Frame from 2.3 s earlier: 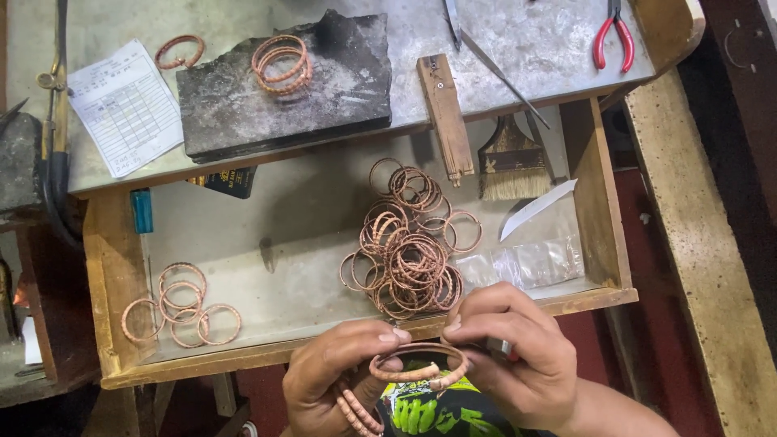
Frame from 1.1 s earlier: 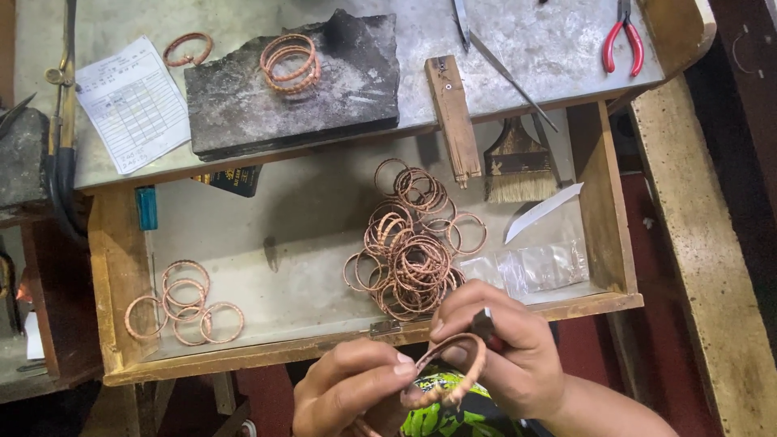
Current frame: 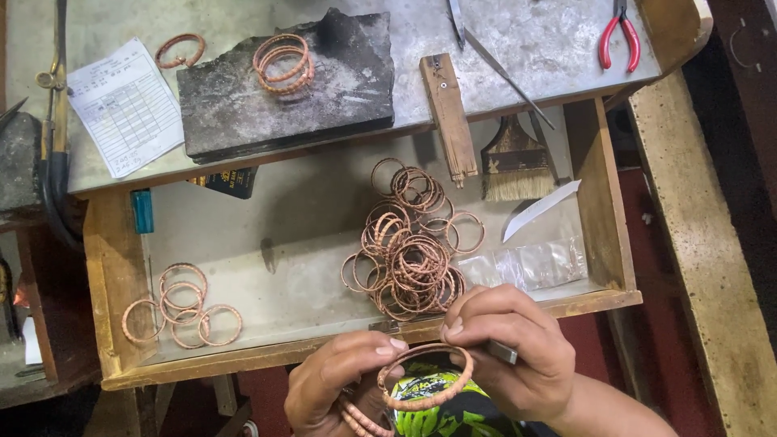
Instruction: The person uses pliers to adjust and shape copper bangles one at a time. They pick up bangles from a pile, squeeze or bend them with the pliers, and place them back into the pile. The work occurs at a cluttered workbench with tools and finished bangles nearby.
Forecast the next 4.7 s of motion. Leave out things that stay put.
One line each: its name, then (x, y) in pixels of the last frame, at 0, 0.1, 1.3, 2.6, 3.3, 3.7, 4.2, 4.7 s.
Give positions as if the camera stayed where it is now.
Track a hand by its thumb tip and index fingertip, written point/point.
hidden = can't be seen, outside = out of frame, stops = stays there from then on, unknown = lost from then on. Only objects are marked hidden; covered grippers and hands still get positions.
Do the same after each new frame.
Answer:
red-handled pliers with dark jaws: (500, 351) (503, 354) (486, 311) (487, 256) (450, 329) (465, 315) (477, 287) (490, 284)
textured copper bangle: (425, 376) (424, 377) (424, 341) (425, 255) hidden hidden hidden hidden
textured copper bangle: (369, 420) (369, 417) (382, 418) (362, 338) (409, 325) (419, 323) (430, 299) (427, 281)
textured copper bangle: (357, 425) (357, 423) (371, 424) (356, 346) (403, 332) (413, 333) (400, 326) (377, 348)
left hand: (406, 367)/(395, 352) (404, 364)/(396, 351) (405, 368)/(408, 344) (369, 293)/(379, 278) (425, 286)/(416, 262) (431, 295)/(419, 258) (413, 305)/(410, 269) (408, 323)/(406, 288)
right hand: (459, 355)/(452, 337) (458, 359)/(454, 339) (459, 335)/(447, 335) (467, 270)/(462, 251) (421, 352)/(424, 332) (442, 335)/(440, 328) (457, 309)/(450, 312) (462, 297)/(454, 271)

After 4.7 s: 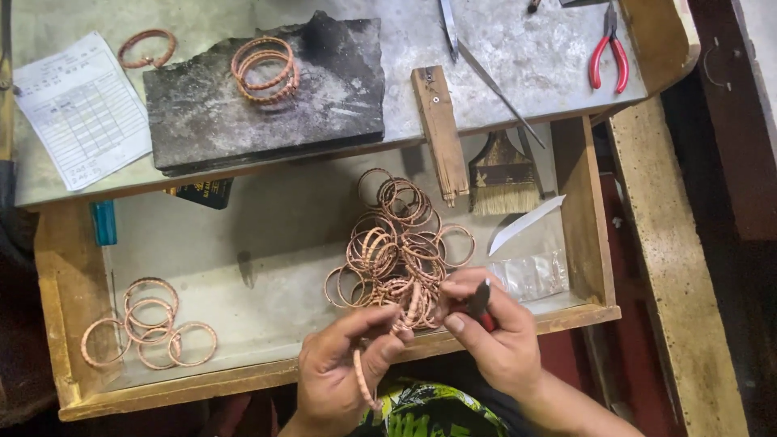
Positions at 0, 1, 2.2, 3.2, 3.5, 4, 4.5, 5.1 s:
red-handled pliers with dark jaws: (481, 306) (471, 310) (465, 328) (431, 337) (431, 337) (428, 334) (444, 344) (456, 341)
textured copper bangle: (416, 303) (427, 339) (418, 364) (387, 380) (389, 385) (393, 389) (404, 398) (393, 394)
textured copper bangle: (365, 378) (350, 395) hidden outside outside outside outside outside
left hand: (397, 350)/(396, 312) (391, 343)/(402, 326) (429, 434)/(419, 407) (370, 416)/(392, 406) (381, 393)/(388, 405) (374, 373)/(388, 386) (402, 420)/(402, 422) (346, 394)/(378, 392)
right hand: (451, 319)/(444, 292) (474, 341)/(437, 305) (437, 355)/(426, 348) (415, 370)/(408, 369) (417, 366)/(395, 364) (414, 365)/(405, 369) (420, 374)/(404, 376) (431, 371)/(415, 373)

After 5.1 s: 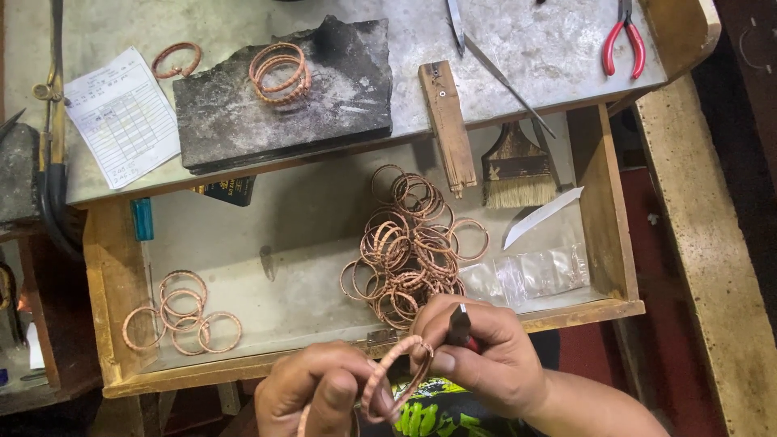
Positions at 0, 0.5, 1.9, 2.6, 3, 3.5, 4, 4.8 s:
red-handled pliers with dark jaws: (460, 330) (509, 376) (508, 394) (498, 419) (515, 393) (522, 370) (499, 338) (479, 312)
textured copper bangle: (397, 378) (412, 375) (413, 378) (399, 400) (422, 394) (428, 382) (425, 397) (406, 276)
textured copper bangle: (305, 422) (323, 424) (346, 417) (344, 418) (345, 420) (345, 420) outside (365, 338)
left hand: (348, 373)/(382, 376) (375, 381)/(376, 359) (391, 367)/(398, 345) (391, 375)/(399, 349) (395, 373)/(403, 352) (394, 373)/(404, 355) (382, 397)/(374, 375) (382, 296)/(386, 277)
right hand: (434, 357)/(420, 360) (461, 372)/(448, 353) (461, 408)/(445, 381) (441, 434)/(441, 402) (471, 419)/(455, 384) (480, 394)/(460, 372) (449, 381)/(437, 362) (475, 332)/(464, 313)

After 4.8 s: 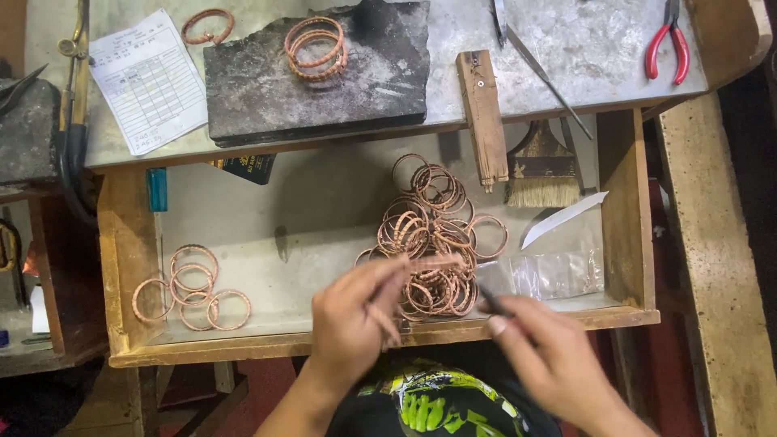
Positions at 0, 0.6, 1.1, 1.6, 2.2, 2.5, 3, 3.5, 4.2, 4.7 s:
red-handled pliers with dark jaws: (498, 308) (475, 338) (525, 324) (541, 346) (552, 370) (560, 388) (542, 379) (540, 358) (559, 369) (549, 358)
textured copper bangle: (384, 325) (417, 335) (450, 356) (461, 367) (454, 372) (450, 371) (455, 359) (458, 360) (472, 382) (478, 384)
left hand: (404, 285)/(409, 265) (425, 299)/(433, 284) (423, 349)/(433, 331) (427, 374)/(433, 353) (434, 364)/(441, 339) (443, 358)/(453, 338) (422, 377)/(425, 344) (425, 369)/(424, 346) (427, 380)/(435, 357) (440, 390)/(442, 367)
right hand: (492, 328)/(481, 308) (447, 352)/(443, 331) (503, 358)/(480, 316) (497, 363)/(488, 344) (499, 382)/(489, 357) (500, 386)/(492, 367) (491, 371)/(490, 352) (492, 362)/(487, 340) (498, 367)/(495, 348) (496, 362)/(489, 343)

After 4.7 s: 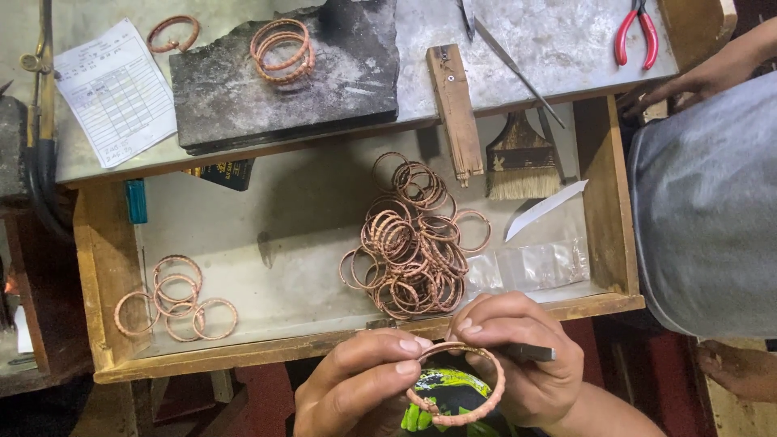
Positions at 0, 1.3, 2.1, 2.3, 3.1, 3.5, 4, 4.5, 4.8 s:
red-handled pliers with dark jaws: (526, 352) (479, 306) (481, 283) (478, 282) (470, 282) (465, 283) (467, 284) (481, 284) (504, 307)
textured copper bangle: (454, 382) (440, 318) (323, 290) (242, 278) outside (344, 274) (425, 311) (442, 315) (445, 330)
left hand: (413, 391)/(415, 368) (429, 358)/(429, 342) (314, 316)/(330, 311) (234, 309)/(250, 297) outside (326, 312)/(338, 305) (426, 349)/(407, 323) (438, 349)/(423, 327) (446, 359)/(431, 336)
right hand: (474, 359)/(466, 340) (457, 340)/(440, 337) (464, 289)/(452, 281) (461, 287)/(449, 281) (453, 288)/(442, 278) (448, 290)/(438, 275) (451, 291)/(441, 276) (460, 294)/(448, 274) (478, 327)/(466, 291)

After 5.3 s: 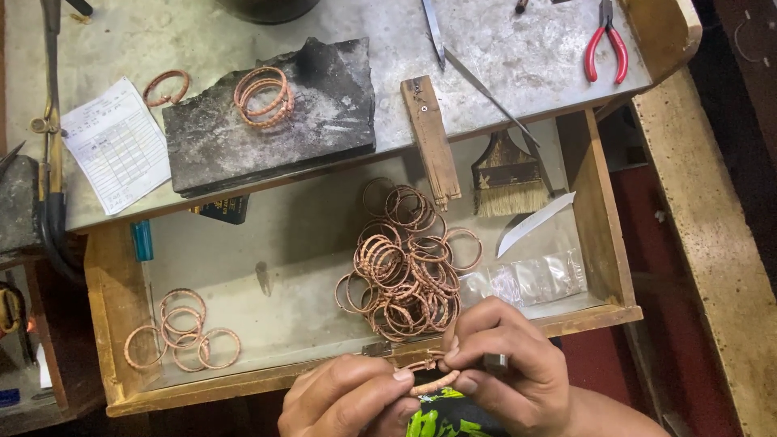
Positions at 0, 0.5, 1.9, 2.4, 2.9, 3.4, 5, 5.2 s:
red-handled pliers with dark jaws: (495, 362) (486, 364) (468, 370) (460, 366) (475, 348) (469, 322) (508, 295) (504, 296)
textured copper bangle: (430, 374) (419, 378) (408, 367) (407, 362) (411, 357) (378, 343) hidden hidden
left hand: (420, 394)/(407, 376) (418, 400)/(396, 386) (412, 393)/(405, 386) (411, 388)/(403, 382) (400, 384)/(388, 377) (349, 354)/(342, 331) outside (151, 172)/(145, 169)
right hand: (460, 379)/(449, 360) (452, 380)/(442, 364) (441, 378)/(433, 360) (436, 373)/(429, 345) (446, 358)/(441, 341) (452, 336)/(429, 318) (490, 296)/(482, 290) (488, 300)/(478, 290)

